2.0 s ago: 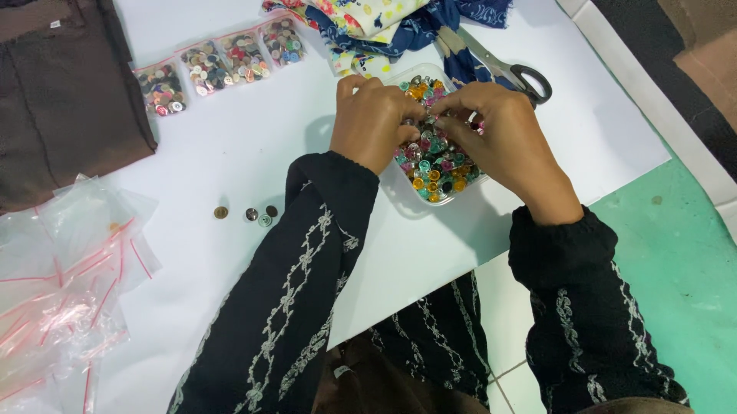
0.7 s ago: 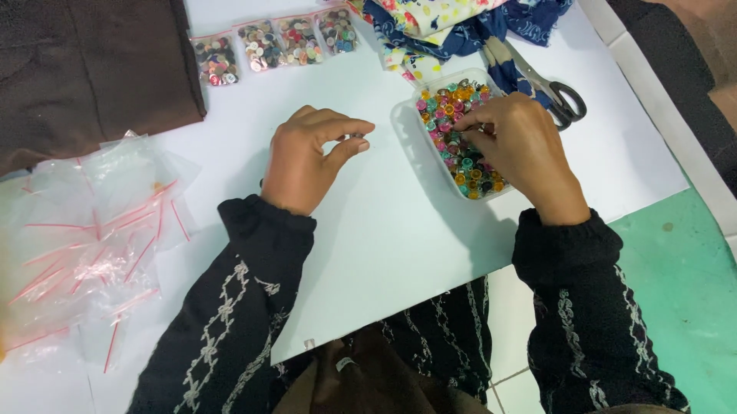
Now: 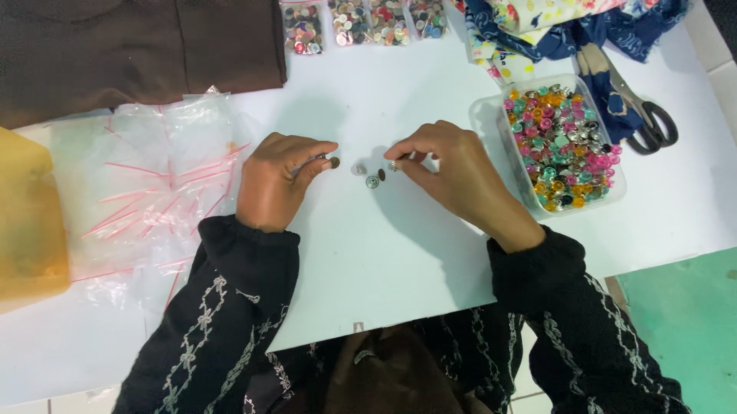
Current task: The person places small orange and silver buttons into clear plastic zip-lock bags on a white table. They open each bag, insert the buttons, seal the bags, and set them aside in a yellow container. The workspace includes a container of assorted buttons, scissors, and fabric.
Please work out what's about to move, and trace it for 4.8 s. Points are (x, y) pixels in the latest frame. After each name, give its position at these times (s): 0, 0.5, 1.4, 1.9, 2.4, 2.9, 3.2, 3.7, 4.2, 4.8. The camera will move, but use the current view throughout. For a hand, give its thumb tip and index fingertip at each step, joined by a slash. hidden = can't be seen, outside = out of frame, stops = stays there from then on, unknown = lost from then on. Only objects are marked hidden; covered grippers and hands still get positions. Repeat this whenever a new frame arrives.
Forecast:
silver button with dark rim: (334, 162) (334, 162) (334, 162) (334, 162) (334, 162) (333, 177) stops
silver button: (322, 155) (343, 158) (357, 178) (353, 185) stops
silver button: (381, 175) (381, 175) (381, 175) (381, 175) (381, 175) (381, 175) (375, 173) (366, 169) stops
silver button with dark rim: hidden hidden hidden hidden hidden hidden (371, 164) (375, 167) (378, 173) (381, 180)
silver button with dark rim: (393, 166) (358, 163) (370, 165) (376, 166) stops
left hand: (327, 160)/(334, 147) (338, 171)/(342, 146) (348, 169)/(343, 173) (338, 174)/(341, 170) (334, 170)/(333, 157) (340, 174)/(339, 163) (343, 179)/(348, 164) (344, 178)/(348, 154) (343, 178)/(348, 152) (328, 162)/(339, 152)
right hand: (402, 163)/(389, 161) (373, 162)/(358, 155) (374, 162)/(367, 156) (384, 156)/(372, 152) (386, 169)/(385, 166) (378, 185)/(378, 183) (363, 174)/(356, 160) (351, 174)/(351, 162) (354, 160)/(354, 159) (366, 138)/(356, 141)

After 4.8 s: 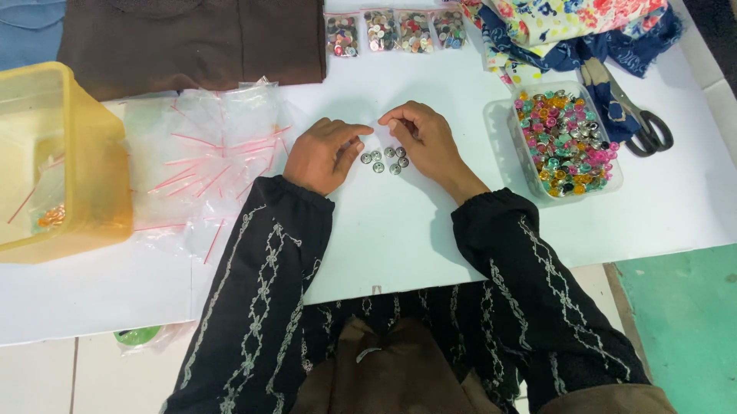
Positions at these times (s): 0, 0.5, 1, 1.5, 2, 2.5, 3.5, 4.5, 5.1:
left hand: (360, 141)/(370, 133) (352, 138)/(361, 133) (346, 138)/(355, 135) (347, 139)/(355, 136) (348, 140)/(355, 135) (350, 140)/(356, 135) (351, 140)/(358, 136) stops

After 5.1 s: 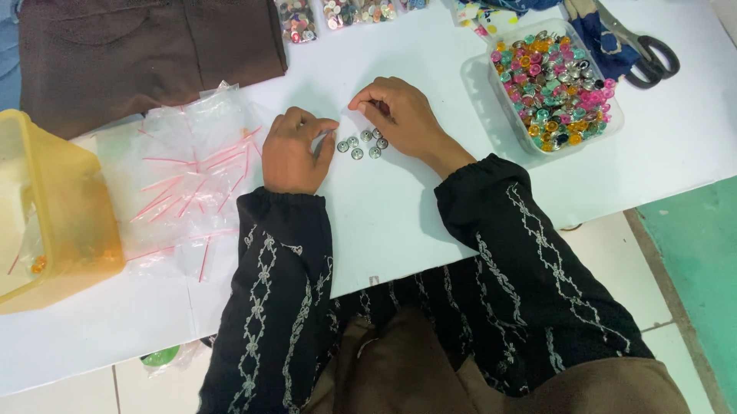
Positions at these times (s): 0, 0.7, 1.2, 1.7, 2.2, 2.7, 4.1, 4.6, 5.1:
silver button with dark rim: (382, 144) (382, 144) (382, 144) (382, 144) (382, 144) hidden (388, 128) (394, 122) (392, 115)
silver button with dark rim: (377, 133) (377, 133) (377, 133) (377, 133) (378, 131) (379, 129) hidden (378, 106) hidden
left hand: (326, 132)/(333, 130) (328, 135)/(334, 128) (328, 133)/(334, 126) (328, 134)/(334, 128) (336, 126)/(343, 115) (350, 147)/(351, 129) (345, 139)/(350, 126) stops
right hand: (362, 102)/(356, 109) (361, 104)/(350, 110) (360, 104)/(348, 108) (360, 107)/(354, 111) (375, 150)/(367, 133) (377, 125)/(374, 123) (380, 128)/(368, 115) (387, 120)/(379, 115) (384, 110)/(378, 105)

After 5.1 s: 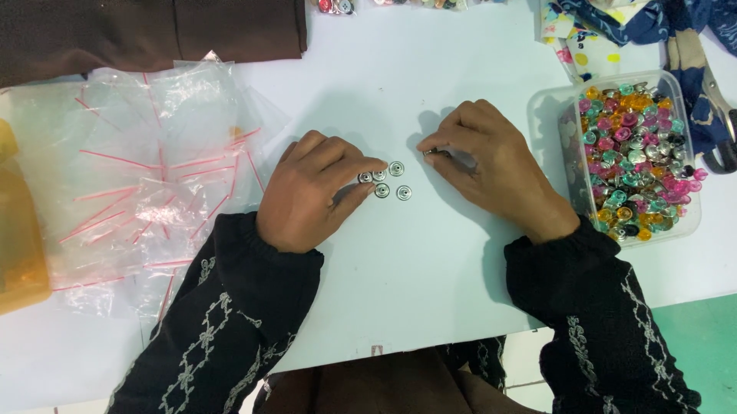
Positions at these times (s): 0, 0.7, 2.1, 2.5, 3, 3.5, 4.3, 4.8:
silver button with dark rim: (365, 177) (365, 177) (365, 177) (365, 177) (365, 177) (365, 177) (405, 158) (396, 165)
silver button: (379, 174) (379, 174) (379, 174) (379, 174) (379, 174) (395, 164) (425, 147) (425, 147)
silver button: (381, 190) (381, 190) (381, 190) (381, 190) (381, 190) (381, 190) (414, 173) (409, 169)
silver button: (396, 168) (405, 157) (433, 157) stops
silver button: (404, 192) (404, 192) (435, 162) (436, 169) hidden hidden (438, 169) (421, 166)
silver button with dark rim: (433, 152) hidden hidden hidden hidden hidden (453, 184) (453, 184)
left hand: (371, 180)/(382, 167) (370, 180)/(381, 161) (369, 180)/(380, 160) (368, 182)/(382, 162) (353, 163)/(378, 149) (362, 182)/(380, 159) (413, 163)/(428, 127) (411, 177)/(409, 138)
right hand: (430, 152)/(425, 147) (413, 160)/(409, 159) (426, 177)/(413, 143) (448, 175)/(419, 148) (388, 180)/(378, 170) (417, 156)/(408, 152) (440, 186)/(429, 135) (416, 174)/(401, 150)

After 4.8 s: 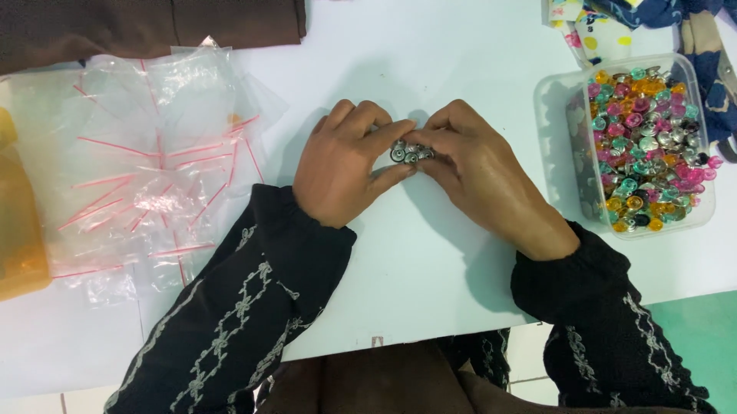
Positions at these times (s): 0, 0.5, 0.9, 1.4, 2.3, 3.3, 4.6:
silver button with dark rim: (397, 153) (386, 157) (383, 159) (382, 166) (377, 160) (383, 161) hidden
silver button: (426, 133) (426, 133) (373, 155) (371, 154) (367, 152) (376, 152) hidden
silver button: (410, 158) (396, 162) (396, 168) (399, 165) (391, 156) (397, 166) hidden
silver button: (421, 153) (408, 163) stops
silver button with dark rim: (451, 164) (451, 164) (451, 164) (451, 164) (451, 164) (428, 169) (415, 175)
silver button with dark rim: (457, 136) (457, 136) (410, 158) (412, 159) (408, 147) (412, 162) hidden
left hand: (412, 165)/(410, 124) (388, 171)/(381, 134) (391, 165)/(388, 142) (404, 170)/(397, 149) (388, 176)/(383, 132) (391, 170)/(385, 138) (387, 171)/(374, 144)
right hand: (417, 161)/(402, 136) (426, 171)/(410, 134) (410, 168)/(401, 150) (411, 167)/(407, 150) (434, 182)/(426, 153) (409, 176)/(394, 155) (409, 177)/(399, 146)

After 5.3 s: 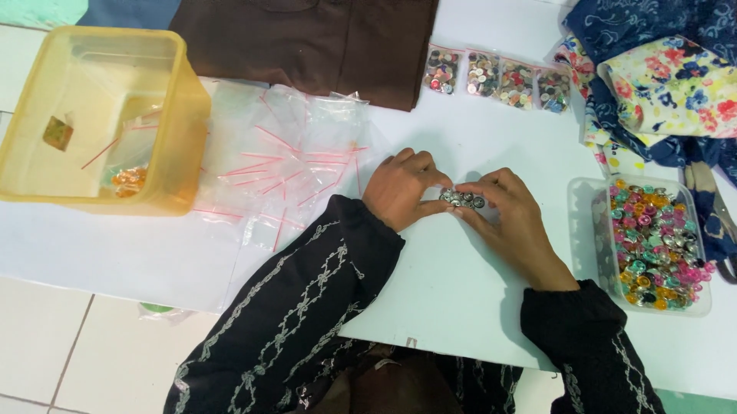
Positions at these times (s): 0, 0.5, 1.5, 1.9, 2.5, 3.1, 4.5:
small clear zip-lock bag: hidden (326, 175) (324, 167) (338, 163) (441, 169) (443, 189) (424, 197)
left hand: (450, 205)/(446, 187) (450, 202)/(447, 184) (320, 180)/(316, 136) (317, 182)/(311, 124) (441, 173)/(437, 168) (441, 192)/(433, 184) (440, 202)/(459, 159)
right hand: (459, 209)/(457, 188) (459, 209)/(459, 189) (331, 163)/(328, 155) (336, 138)/(332, 139) (455, 171)/(447, 165) (460, 193)/(462, 183) (440, 204)/(431, 195)

